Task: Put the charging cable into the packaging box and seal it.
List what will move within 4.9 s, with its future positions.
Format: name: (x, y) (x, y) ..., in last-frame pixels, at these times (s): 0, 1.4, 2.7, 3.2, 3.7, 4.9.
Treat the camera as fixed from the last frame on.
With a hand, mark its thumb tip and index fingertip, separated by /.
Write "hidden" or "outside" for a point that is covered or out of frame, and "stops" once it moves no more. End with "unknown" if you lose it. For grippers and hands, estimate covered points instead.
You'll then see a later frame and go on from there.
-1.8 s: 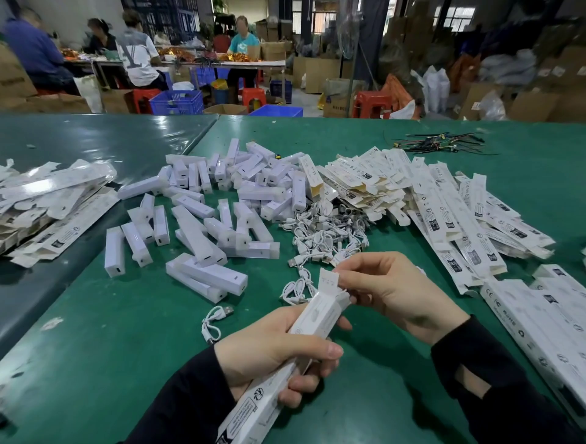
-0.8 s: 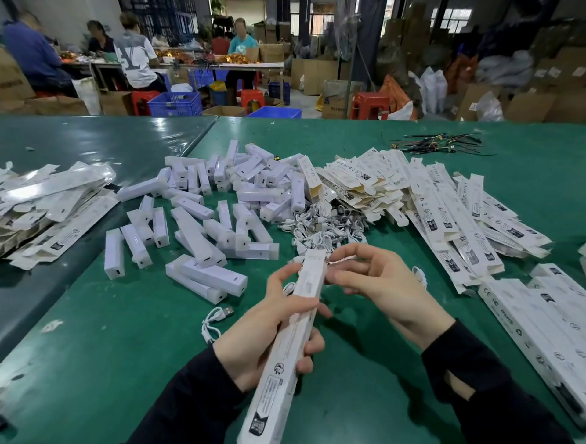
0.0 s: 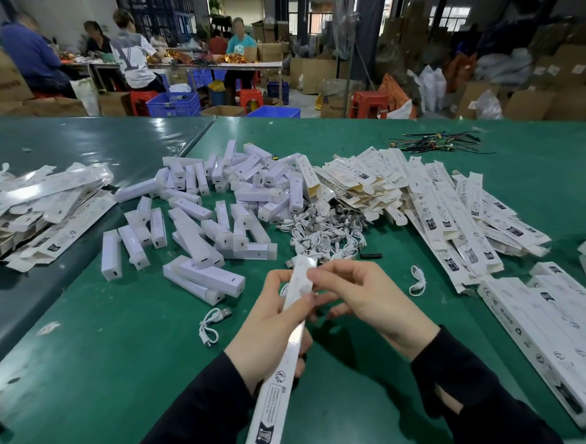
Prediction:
white packaging box: (284, 352) (284, 355) (278, 363) (271, 349) (263, 335) (512, 310)
left hand: (321, 295)/(311, 284) (328, 321)/(329, 281) (326, 319)/(303, 287) (290, 276)/(293, 270) (256, 255)/(297, 259) (267, 261)/(285, 260)
right hand: (304, 276)/(305, 283) (323, 263)/(296, 270) (309, 275)/(292, 286) (337, 234)/(302, 242) (332, 245)/(306, 273) (509, 327)/(511, 303)

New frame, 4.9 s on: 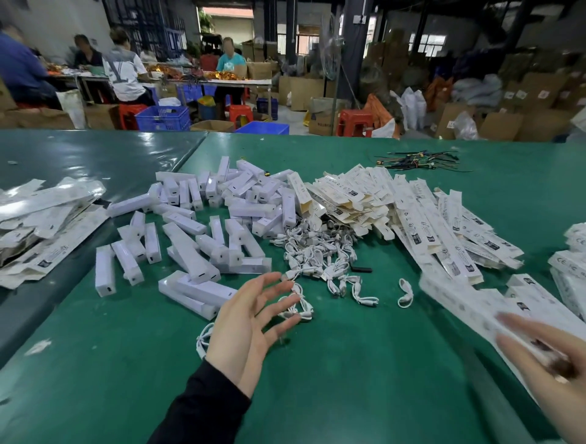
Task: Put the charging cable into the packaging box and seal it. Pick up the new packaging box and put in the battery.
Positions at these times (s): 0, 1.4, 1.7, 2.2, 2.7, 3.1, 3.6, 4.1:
white packaging box: (490, 320) (479, 342) stops
white packaging box: (413, 216) (411, 219) (326, 278) (272, 317) (312, 341) (316, 344) (317, 352) (324, 352)
left hand: (264, 277)/(282, 276) (273, 287)/(284, 293) (262, 264)/(307, 279) (298, 314)/(294, 286) (346, 332)/(356, 332) (332, 316)/(319, 265) (327, 318)/(322, 277) (328, 321)/(322, 280)
right hand: (489, 336)/(489, 314) (429, 238)/(420, 230) (323, 318)/(319, 334) (314, 320)/(327, 343) (331, 296)/(318, 281) (332, 300)/(330, 267) (327, 308)/(318, 280) (325, 307)/(318, 287)

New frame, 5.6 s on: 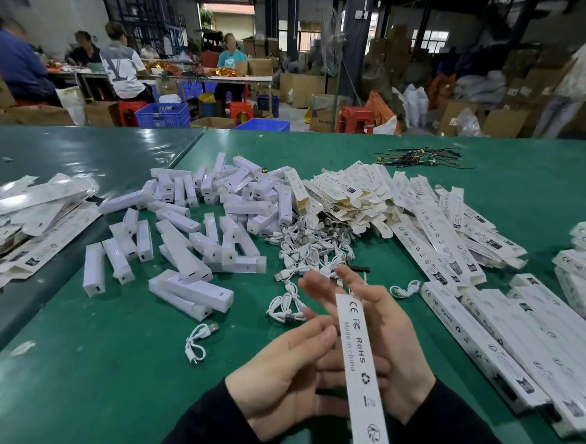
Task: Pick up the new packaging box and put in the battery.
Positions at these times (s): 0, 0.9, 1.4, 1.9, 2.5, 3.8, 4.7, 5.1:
white packaging box: (361, 371) (325, 381) (323, 384) (313, 384) (278, 268) (246, 312) (268, 358) (281, 370)
white rectangular battery: (201, 292) (201, 292) (201, 292) (201, 292) (201, 292) (280, 286) (318, 290) (357, 258)
left hand: (334, 323)/(361, 316) (342, 360)/(331, 301) (341, 364)/(331, 313) (334, 365)/(313, 306) (236, 254)/(286, 269) (261, 276)/(253, 271) (292, 295)/(298, 309) (337, 342)/(308, 335)
right hand: (350, 290)/(325, 270) (320, 299)/(316, 296) (324, 299)/(306, 301) (321, 301)/(306, 301) (329, 290)/(316, 311) (291, 319)/(304, 308) (354, 269)/(334, 258) (379, 253)/(370, 241)

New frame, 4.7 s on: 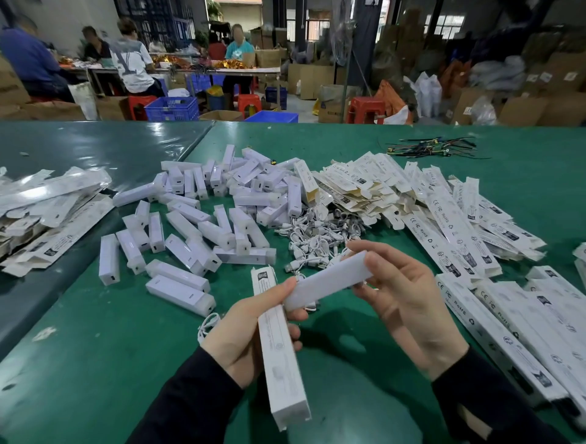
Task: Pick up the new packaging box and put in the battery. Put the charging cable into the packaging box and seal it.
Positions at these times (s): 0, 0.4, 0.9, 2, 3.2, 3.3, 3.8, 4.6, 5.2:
white packaging box: (278, 346) (291, 359) (294, 374) (243, 301) (269, 340) (267, 340) (268, 343) (289, 374) (289, 375)
white rectangular battery: (328, 279) (368, 248) (361, 270) hidden hidden hidden hidden hidden hidden
coiled white charging cable: (298, 298) (298, 298) (298, 298) (295, 298) (303, 306) (302, 303) (304, 313) (339, 289) (337, 299)
left hand: (302, 285)/(308, 299) (347, 332)/(318, 325) (352, 345)/(327, 343) (250, 253)/(249, 254) (304, 305)/(284, 295) (300, 303)/(281, 294) (303, 306)/(283, 300) (348, 353)/(331, 348) (347, 362)/(332, 353)
right hand: (365, 258)/(344, 248) (390, 243)/(382, 231) (369, 250)/(365, 237) (301, 330)/(300, 309) (297, 338)/(301, 285) (303, 324)/(304, 287) (300, 335)/(299, 294) (342, 275)/(331, 277) (333, 289)/(335, 275)

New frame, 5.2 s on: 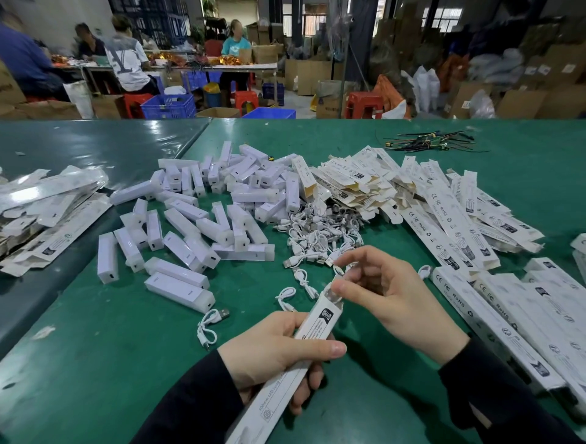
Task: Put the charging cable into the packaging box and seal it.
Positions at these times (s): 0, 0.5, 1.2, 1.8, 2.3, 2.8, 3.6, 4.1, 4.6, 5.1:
white packaging box: (288, 368) (290, 365) (312, 344) (303, 343) (305, 353) (303, 351) (279, 331) (418, 263) (465, 269) (521, 277)
left hand: (347, 355)/(331, 346) (346, 335)/(330, 336) (343, 307)/(324, 267) (331, 298)/(323, 271) (340, 308)/(332, 288) (336, 308)/(316, 276) (264, 259)/(268, 250) (262, 263)/(279, 256) (236, 270)/(253, 266) (220, 276)/(233, 270)
right hand: (332, 283)/(333, 269) (321, 287)/(334, 299) (327, 278)/(341, 283) (330, 279)/(326, 271) (348, 255)/(328, 271) (330, 277)/(318, 272) (259, 349)/(281, 266) (421, 284)/(423, 264) (454, 267)/(457, 241) (343, 208)/(346, 164)

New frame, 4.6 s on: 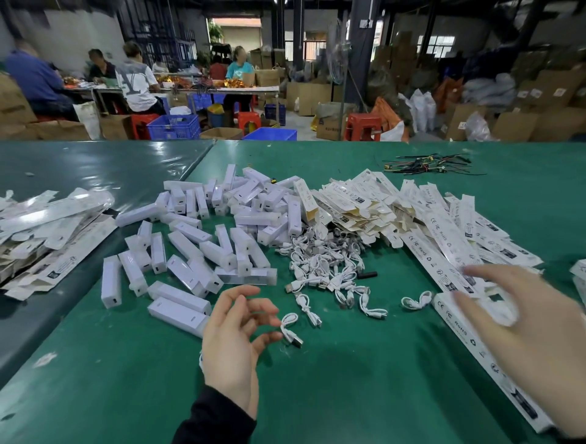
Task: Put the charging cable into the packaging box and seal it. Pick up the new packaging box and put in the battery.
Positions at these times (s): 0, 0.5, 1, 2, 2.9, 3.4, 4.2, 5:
white packaging box: (464, 312) (518, 322) stops
white packaging box: hidden hidden (342, 198) (320, 356) (342, 371) (338, 379) (337, 380) (333, 390)
left hand: (240, 298)/(256, 295) (224, 303)/(236, 298) (232, 304)/(245, 299) (321, 322)/(365, 352) (349, 350)/(334, 289) (343, 358)/(327, 299) (346, 365)/(340, 321) (350, 372)/(335, 321)
right hand: (455, 297)/(457, 271) (345, 234)/(347, 190) (400, 198)/(396, 194) (369, 265)/(347, 276) (337, 309)/(333, 287) (331, 315)/(327, 301) (336, 305)/(324, 300) (338, 310)/(326, 312)

